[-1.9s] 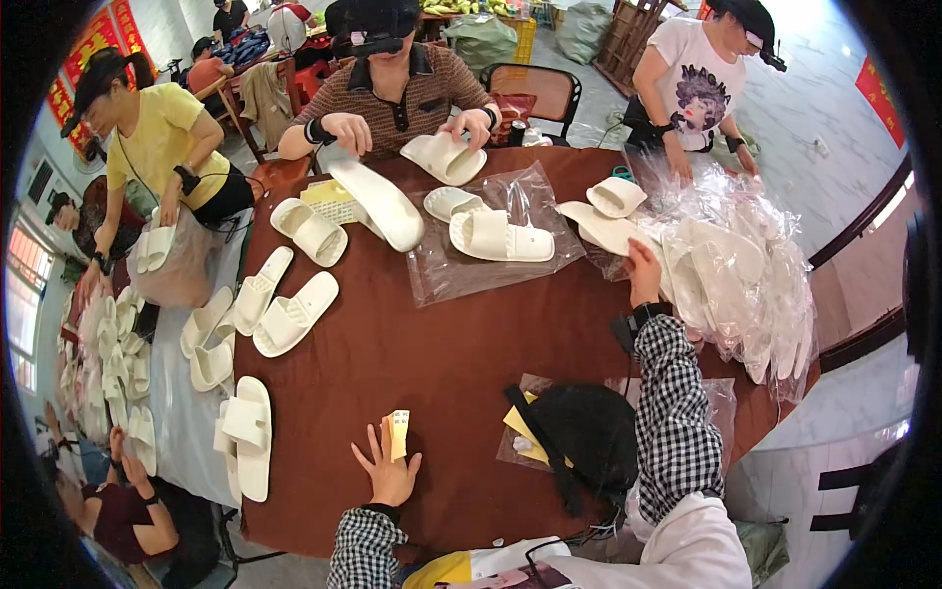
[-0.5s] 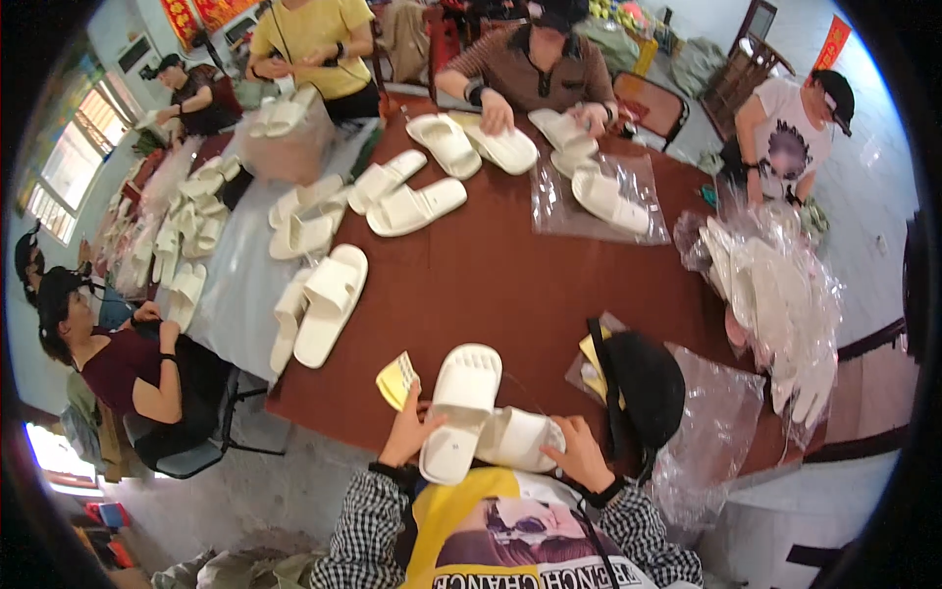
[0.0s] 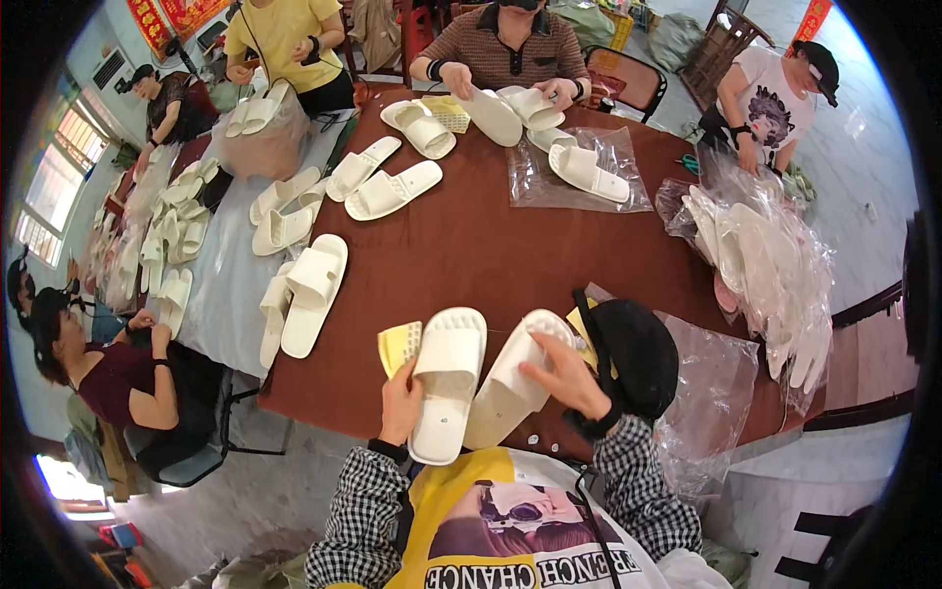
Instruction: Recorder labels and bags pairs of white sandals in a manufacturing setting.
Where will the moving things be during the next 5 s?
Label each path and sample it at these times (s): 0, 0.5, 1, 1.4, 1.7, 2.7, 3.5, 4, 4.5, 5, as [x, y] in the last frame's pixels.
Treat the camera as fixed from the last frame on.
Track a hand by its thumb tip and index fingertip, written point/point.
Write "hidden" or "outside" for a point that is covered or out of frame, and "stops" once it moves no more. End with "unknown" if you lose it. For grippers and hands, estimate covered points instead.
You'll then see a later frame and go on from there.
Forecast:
white slide sandal: [447, 384] [433, 356] [455, 358] [456, 360] [454, 361] [458, 359] [462, 356] [465, 359] [461, 358] [457, 356]
white slide sandal: [518, 377] [521, 356] [510, 359] [515, 360] [513, 360] [518, 352] [519, 356] stops
yellow size sticker sheet: [399, 348] [377, 342] [414, 334] [392, 358] [406, 370] [425, 373] [429, 362] [428, 370] [421, 371] [414, 373]
left hand: [416, 379]/[414, 357] [411, 374]/[389, 344] [431, 367]/[421, 337] [429, 391]/[407, 354] [446, 405]/[417, 361] [467, 412]/[428, 364] [466, 408]/[431, 357] [468, 411]/[434, 358] unknown
right hand: [525, 370]/[534, 336] [535, 370]/[551, 328] [541, 360]/[537, 319] [532, 383]/[532, 378] [516, 389]/[513, 384] [472, 392]/[470, 388] [520, 382]/[524, 375] [540, 380]/[542, 375] [528, 380]/[530, 376] [529, 379]/[529, 375]

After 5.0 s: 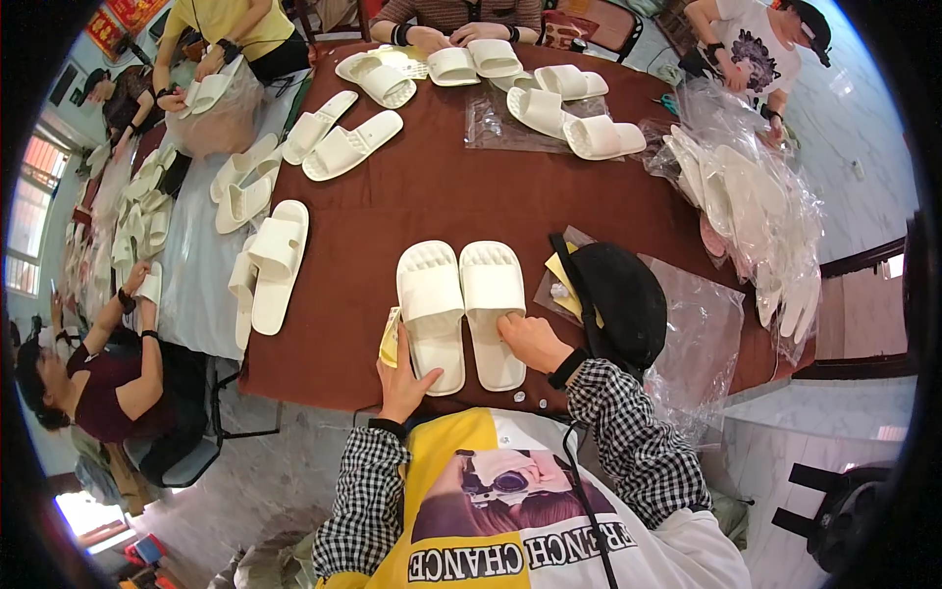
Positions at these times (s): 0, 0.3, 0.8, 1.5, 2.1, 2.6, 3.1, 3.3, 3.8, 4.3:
right hand: [511, 333]/[510, 329] [507, 332]/[510, 329] [505, 335]/[508, 330] [522, 361]/[506, 343] stops

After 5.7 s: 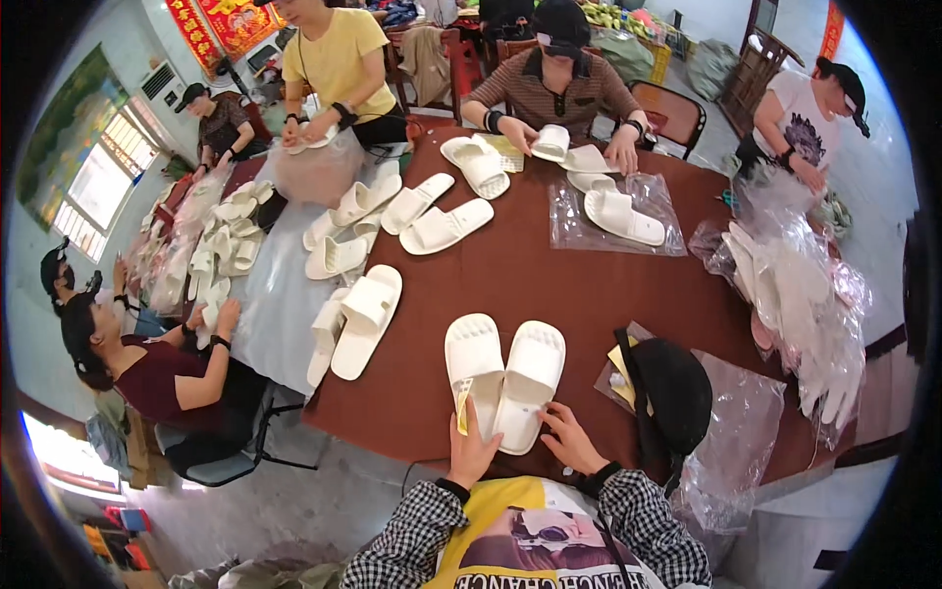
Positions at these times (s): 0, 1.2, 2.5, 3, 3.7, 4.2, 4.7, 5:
white slide sandal: [475, 374] [460, 375] [444, 369] [323, 327] [305, 329] stops
white slide sandal: [528, 384] [541, 394] [504, 368] [350, 316] [339, 321] stops
yellow size sticker sheet: [462, 408] [415, 346] [494, 395] [340, 344] [520, 355] [528, 357] [536, 359] [524, 359]
left hand: [500, 437]/[467, 396] [444, 375]/[421, 342] [512, 422]/[491, 392] [370, 353]/[352, 331] [521, 381]/[512, 351] unknown
right hand: [545, 438]/[541, 417] [560, 394]/[553, 355] [571, 413]/[575, 386] [564, 412]/[569, 385] [561, 411]/[564, 386] [605, 406]/[600, 387] [798, 361]/[806, 343] [749, 287]/[756, 269]

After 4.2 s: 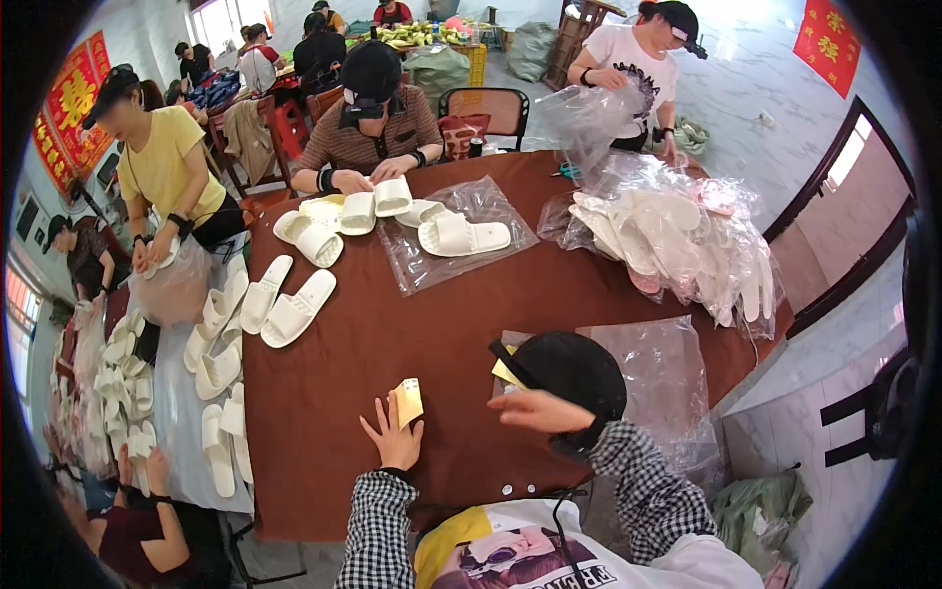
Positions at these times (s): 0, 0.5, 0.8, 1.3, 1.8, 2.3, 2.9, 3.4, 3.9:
yellow size sticker sheet: [419, 400] [427, 400] [417, 403] [416, 403] [415, 403] [415, 403] [363, 450] [341, 462] [338, 467]
white slide sandal: hidden hidden hidden hidden hidden hidden [440, 473] [443, 443] [444, 454]
clear plastic bag: hidden hidden hidden hidden hidden hidden [437, 432] [424, 415] [429, 438]
right hand: [505, 419]/[494, 403] [690, 287]/[691, 268] [610, 243]/[611, 225] [661, 254]/[669, 235] [661, 244]/[670, 231] [664, 197]/[661, 203] [474, 446]/[457, 440] [522, 363]/[513, 349] [510, 431]/[485, 434]

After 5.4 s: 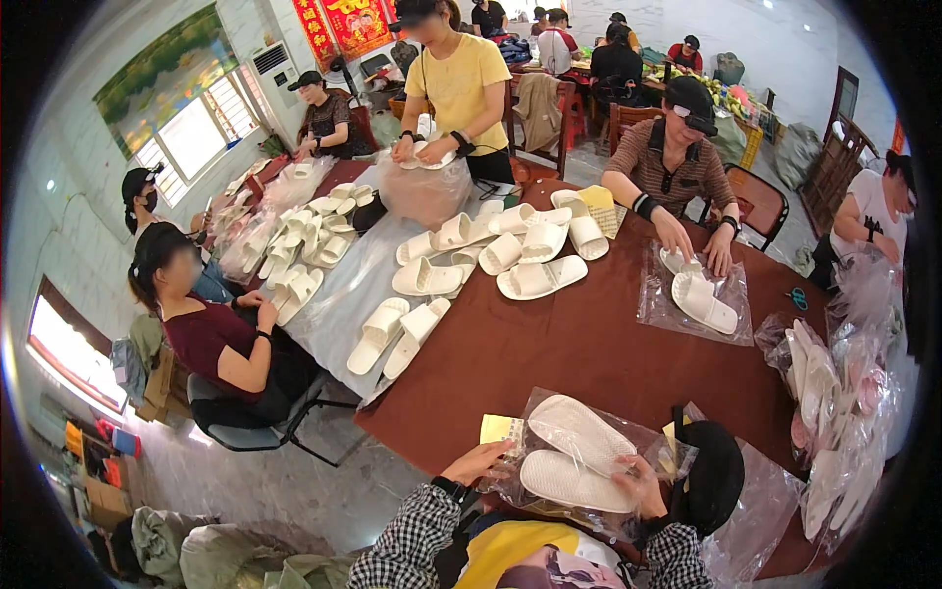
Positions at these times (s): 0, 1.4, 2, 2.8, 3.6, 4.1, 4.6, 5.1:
yellow size sticker sheet: [500, 433] [368, 351] [505, 381] [485, 351] [509, 357] [561, 362] [518, 331] [531, 331]
white slide sandal: [577, 483] [658, 443] [627, 441] stops
clear plastic bag: [589, 461] [462, 357] [533, 386] [606, 417] [626, 433] [623, 448] [590, 415] [627, 413]
left hand: [509, 444]/[514, 448] [397, 389]/[373, 370] [485, 430]/[489, 431] [477, 436]/[476, 389] [490, 384]/[484, 394] [542, 390]/[565, 392] [499, 346]/[519, 343] [517, 346]/[532, 348]
right hand: [614, 481]/[618, 464] [623, 495]/[611, 480] [651, 444]/[662, 400] [713, 380]/[715, 372] [747, 399]/[742, 398] [736, 399]/[731, 399] [649, 469]/[648, 445] [715, 463]/[715, 452]

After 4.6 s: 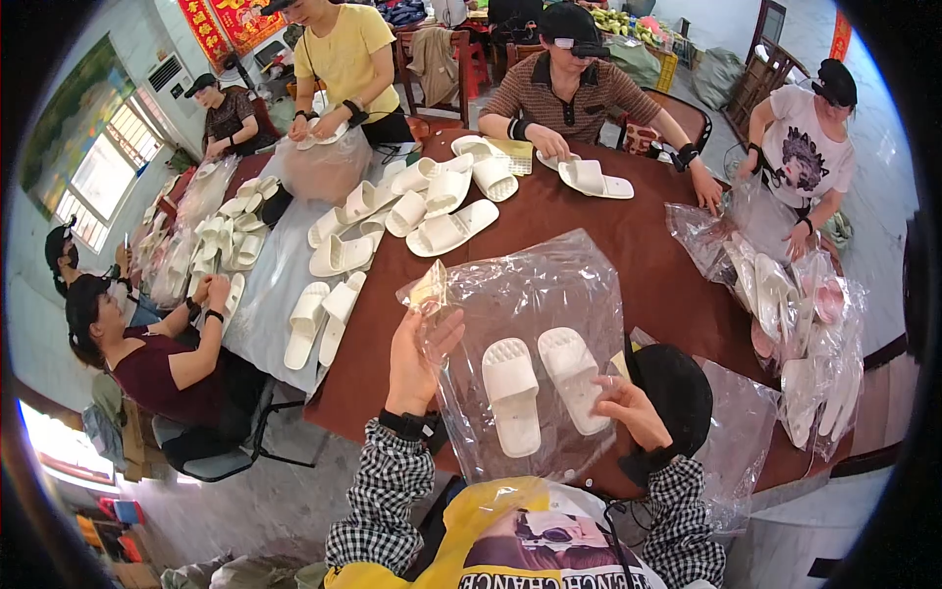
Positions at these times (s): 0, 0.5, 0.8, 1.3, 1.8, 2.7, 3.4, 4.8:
yellow size sticker sheet: [428, 290] [442, 287] [517, 279] [653, 364] [676, 399] [706, 440] [710, 420] [473, 372]
clear plastic bag: [527, 361] [565, 352] [649, 374] [727, 449] [727, 449] [734, 443] [726, 431] [726, 431]
left hand: [412, 310]/[433, 302] [431, 305]/[448, 304] [510, 303]/[527, 300] [648, 400]/[657, 382] [653, 430]/[673, 411] [679, 441]/[684, 437] [681, 442]/[693, 429] [508, 418]/[480, 365]
right hand: [603, 405]/[597, 380] [674, 387]/[670, 376] [754, 414]/[752, 396] [762, 499]/[761, 490] [736, 462]/[753, 442] [696, 453]/[698, 433] [716, 454]/[712, 447] [569, 407]/[565, 391]

